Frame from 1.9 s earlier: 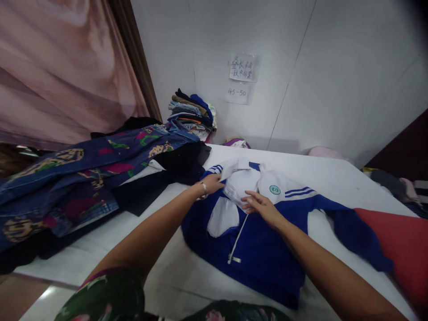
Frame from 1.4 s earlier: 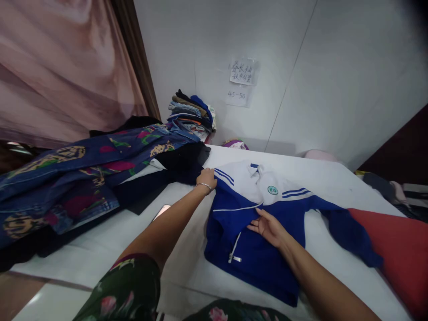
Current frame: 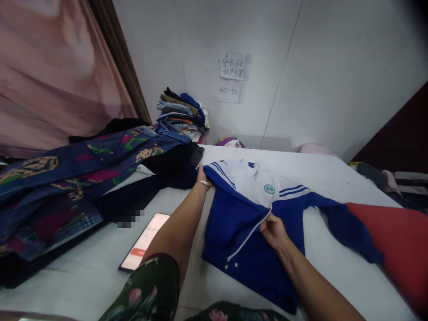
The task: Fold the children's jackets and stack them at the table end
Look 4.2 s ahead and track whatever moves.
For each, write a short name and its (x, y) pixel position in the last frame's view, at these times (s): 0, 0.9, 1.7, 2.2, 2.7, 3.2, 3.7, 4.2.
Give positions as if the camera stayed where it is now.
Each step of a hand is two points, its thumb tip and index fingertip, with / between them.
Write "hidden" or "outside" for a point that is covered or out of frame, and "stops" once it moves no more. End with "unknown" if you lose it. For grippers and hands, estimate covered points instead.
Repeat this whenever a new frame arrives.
left hand: (208, 159)/(217, 165) (230, 196)/(229, 198) (243, 288)/(243, 274) (230, 238)/(230, 236) (222, 229)/(223, 227) (214, 218)/(214, 213) (213, 222)/(210, 219) (200, 222)/(198, 225)
right hand: (262, 219)/(265, 215) (259, 216)/(251, 215) (254, 243)/(248, 230) (258, 183)/(258, 179) (252, 171)/(251, 165) (254, 172)/(254, 166) (247, 236)/(241, 225) (247, 274)/(238, 257)

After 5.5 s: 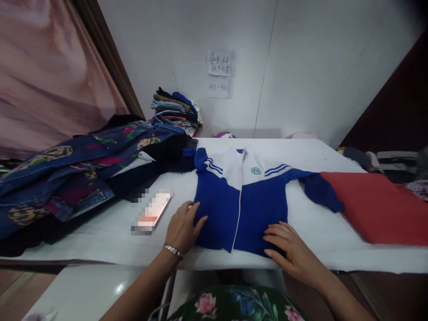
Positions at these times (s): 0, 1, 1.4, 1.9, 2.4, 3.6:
left hand: (207, 217)/(203, 204) (241, 200)/(239, 188) (241, 203)/(239, 190) unknown
right hand: (267, 251)/(259, 241) (303, 177)/(302, 169) (311, 171)/(310, 170) (246, 176)/(241, 174) (248, 161)/(253, 163) (240, 157)/(240, 158)

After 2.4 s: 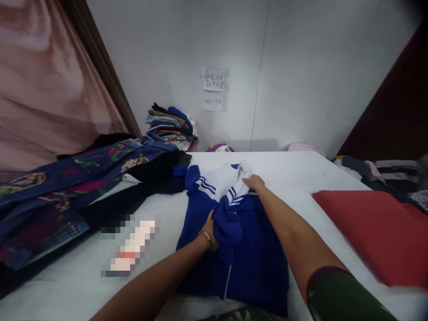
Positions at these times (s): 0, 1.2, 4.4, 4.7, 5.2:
left hand: (231, 240)/(234, 224) (234, 239)/(235, 216) (156, 162)/(152, 165) (183, 170)/(179, 166) (160, 158)/(163, 160)
right hand: (244, 179)/(249, 181) (236, 175)/(236, 176) (222, 202)/(224, 192) unknown

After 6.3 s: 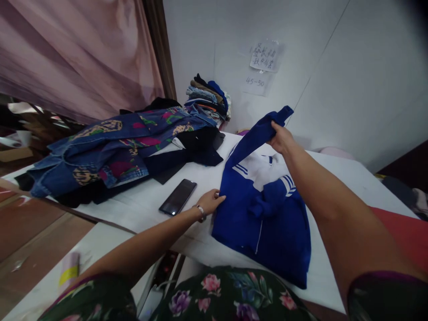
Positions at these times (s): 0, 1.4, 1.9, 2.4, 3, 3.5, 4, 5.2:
blue and white children's jacket: (262, 210) (273, 209) (273, 208) (270, 209) (272, 210) (268, 207) (271, 209) (274, 210)
left hand: (225, 194)/(222, 190) (257, 215)/(254, 212) (256, 195)/(257, 193) (236, 187)/(240, 189) (243, 202)/(240, 189) (242, 201)/(241, 194) (243, 200)/(241, 194) (262, 221)/(259, 214)
right hand: (271, 121)/(268, 122) (322, 111)/(318, 112) (307, 130)/(307, 132) (255, 216)/(242, 209) (261, 222)/(243, 209) (280, 209)/(274, 197) (299, 202)/(294, 194) (373, 225)/(370, 219)

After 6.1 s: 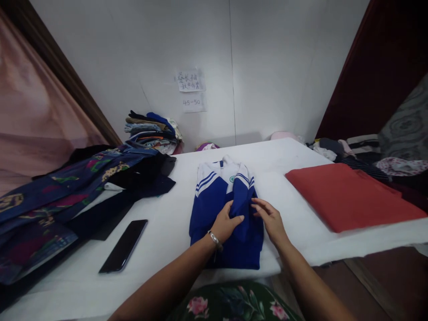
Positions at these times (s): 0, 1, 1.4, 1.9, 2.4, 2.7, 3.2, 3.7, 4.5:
blue and white children's jacket: (226, 210) (217, 211) (215, 210) (217, 212) stops
left hand: (244, 216)/(240, 202) (196, 124)/(195, 129) (184, 139)/(182, 145) (188, 144)/(188, 154) (227, 228)/(227, 220) (228, 224)/(223, 218) (218, 210)/(213, 219) (222, 211)/(218, 211) (214, 213)/(211, 218)
right hand: (256, 207)/(252, 200) (234, 227)/(227, 212) (223, 224)/(218, 217) (237, 165)/(234, 166) (232, 164)/(231, 164) (232, 168)/(237, 162) (234, 170)/(238, 163) (236, 169)/(241, 160) (233, 162)/(238, 161)

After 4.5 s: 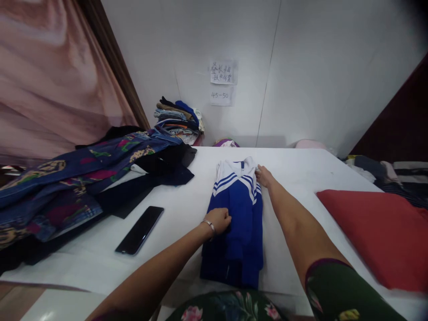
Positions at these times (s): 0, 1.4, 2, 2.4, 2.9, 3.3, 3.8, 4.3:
left hand: (231, 219)/(228, 223) (228, 201)/(227, 209) (232, 205)/(231, 202) (234, 205)/(237, 207) (228, 197)/(242, 206) (236, 225)/(239, 217) (239, 244)/(235, 221) (210, 233)/(210, 226)
right hand: (257, 166)/(261, 165) (261, 183)/(261, 176) (253, 174)/(258, 166) (252, 175)/(257, 168) (257, 173)/(261, 166) (256, 180)/(260, 171) (237, 206)/(237, 196) (235, 232)/(230, 218)

